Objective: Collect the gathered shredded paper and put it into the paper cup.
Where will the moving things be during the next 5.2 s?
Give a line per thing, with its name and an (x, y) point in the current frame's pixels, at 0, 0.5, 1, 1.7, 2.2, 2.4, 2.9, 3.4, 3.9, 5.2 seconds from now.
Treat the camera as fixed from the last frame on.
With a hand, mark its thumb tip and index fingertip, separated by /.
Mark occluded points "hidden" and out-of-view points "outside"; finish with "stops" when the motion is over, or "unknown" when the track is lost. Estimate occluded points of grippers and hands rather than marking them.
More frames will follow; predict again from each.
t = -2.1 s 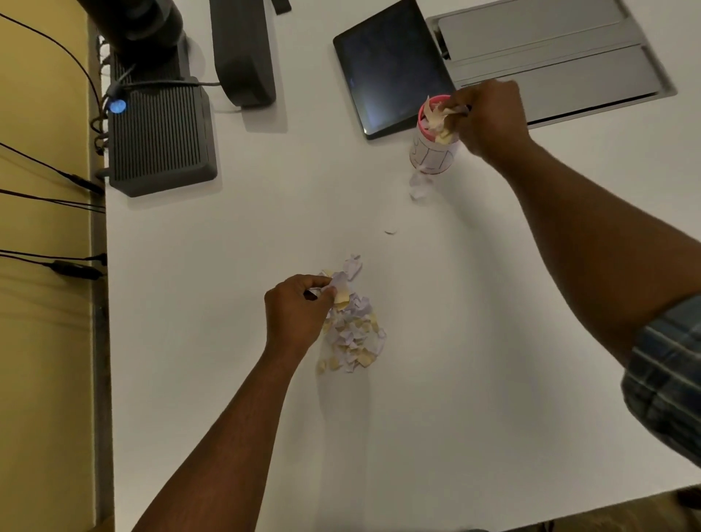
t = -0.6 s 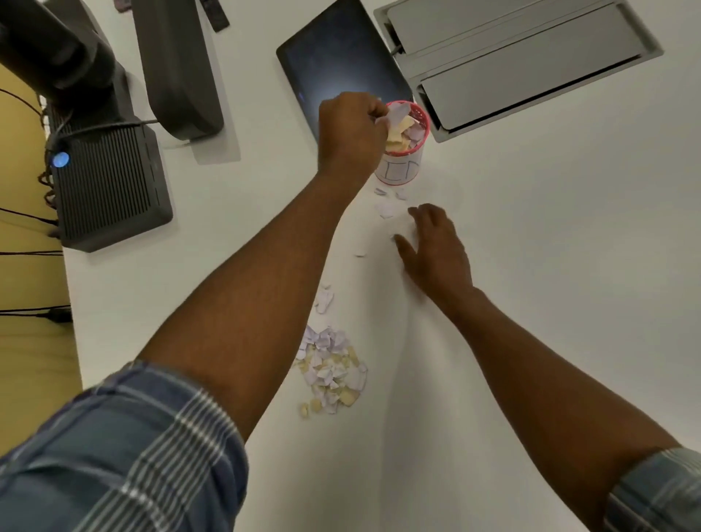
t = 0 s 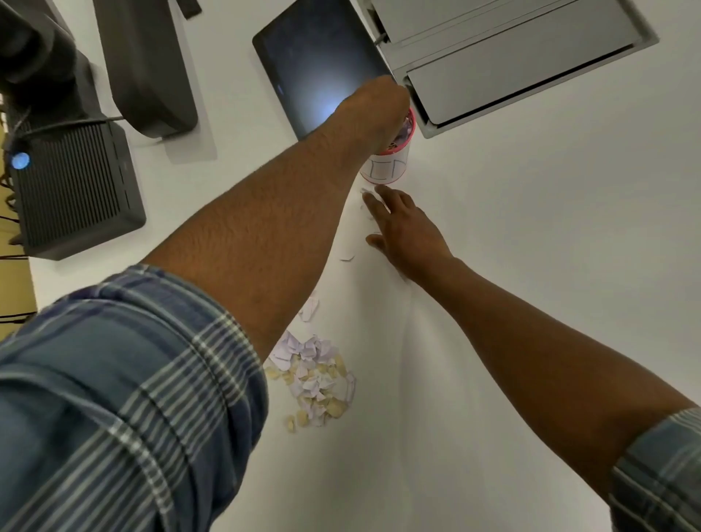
shredded paper scraps: (313, 378) (313, 378) (313, 378) (316, 380) (307, 386) (306, 376) (321, 365) stops
right hand: (370, 239)/(367, 190) (373, 229)/(363, 205) (348, 292)/(343, 271) (329, 308)/(326, 291) (283, 343)/(290, 305) (299, 341)/(298, 331) (332, 307)/(328, 303) (362, 183)/(369, 173) (369, 127)/(381, 102) (380, 259)/(378, 239)

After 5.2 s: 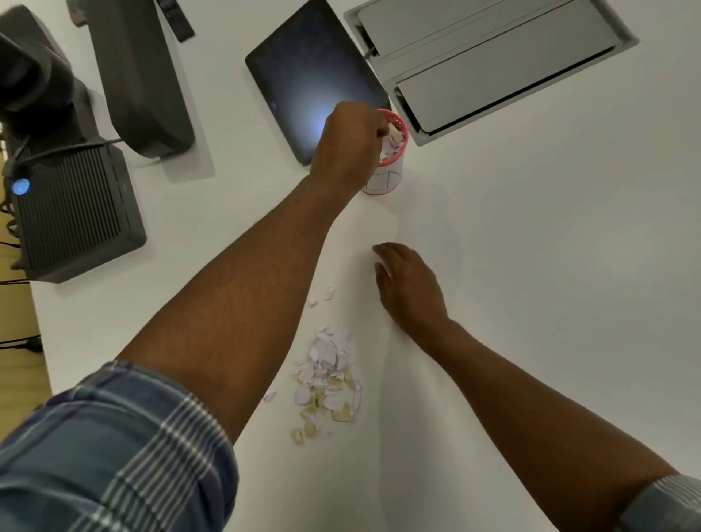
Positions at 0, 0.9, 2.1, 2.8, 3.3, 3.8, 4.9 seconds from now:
shredded paper scraps: (328, 381) (328, 381) (337, 405) stops
left hand: (385, 131)/(381, 121) (306, 203)/(307, 174) (336, 420)/(317, 389) (290, 376)/(290, 372) (291, 336)/(288, 330) (290, 335)/(289, 329) (355, 142)/(356, 140)
right hand: (380, 266)/(377, 246) (341, 308)/(338, 278) (343, 394)/(341, 352) (371, 340)/(362, 337) (370, 153)/(377, 142) (367, 141)/(376, 119) (366, 319)/(370, 299)

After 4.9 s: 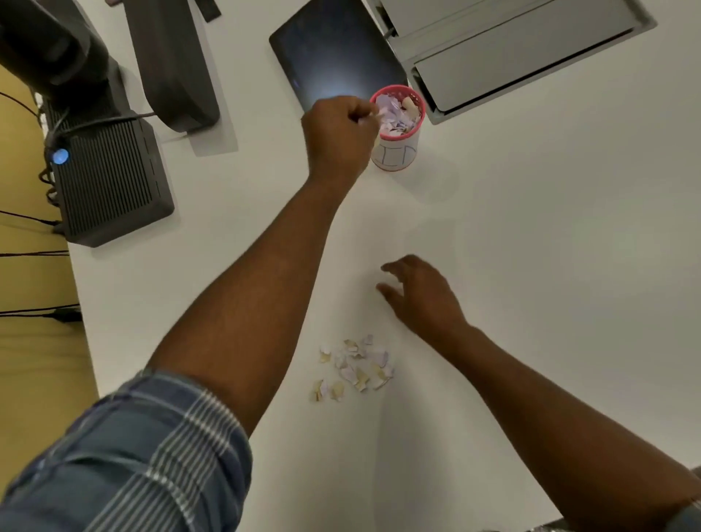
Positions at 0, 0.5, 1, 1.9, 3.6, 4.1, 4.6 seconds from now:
shredded paper scraps: (353, 367) (348, 368) (346, 373) (347, 373) (346, 368) (339, 376) (332, 393)
right hand: (379, 285)/(383, 267) (377, 382)/(358, 334) (382, 372)/(374, 370) (380, 98)/(393, 103) (354, 350)/(364, 303) (346, 385)/(334, 339) (351, 398)/(357, 405)

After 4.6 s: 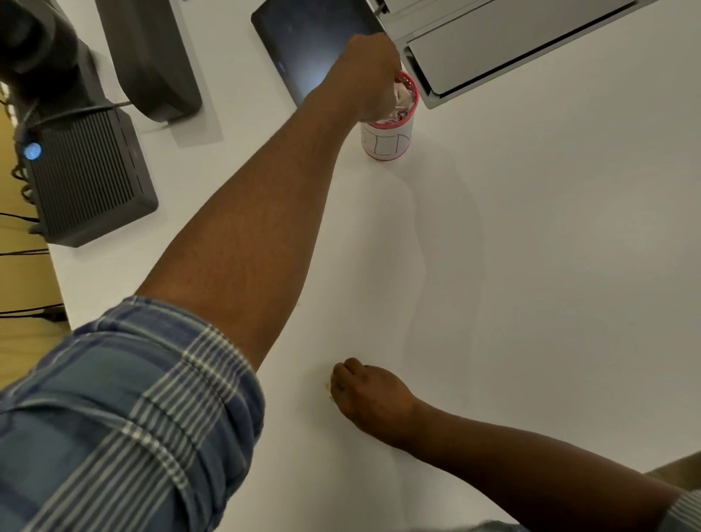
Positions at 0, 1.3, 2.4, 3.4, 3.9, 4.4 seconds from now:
shredded paper scraps: (331, 389) (386, 101) stops
left hand: (390, 93)/(391, 76) (334, 406)/(329, 385) (307, 381)/(305, 377) (353, 65)/(351, 70) (405, 92)/(391, 62) (349, 129)/(354, 125)
right hand: (350, 394)/(356, 401) (391, 66)/(393, 71) (379, 93)/(400, 74) (350, 410)/(360, 423) (356, 410)/(348, 410) (400, 99)/(396, 102)

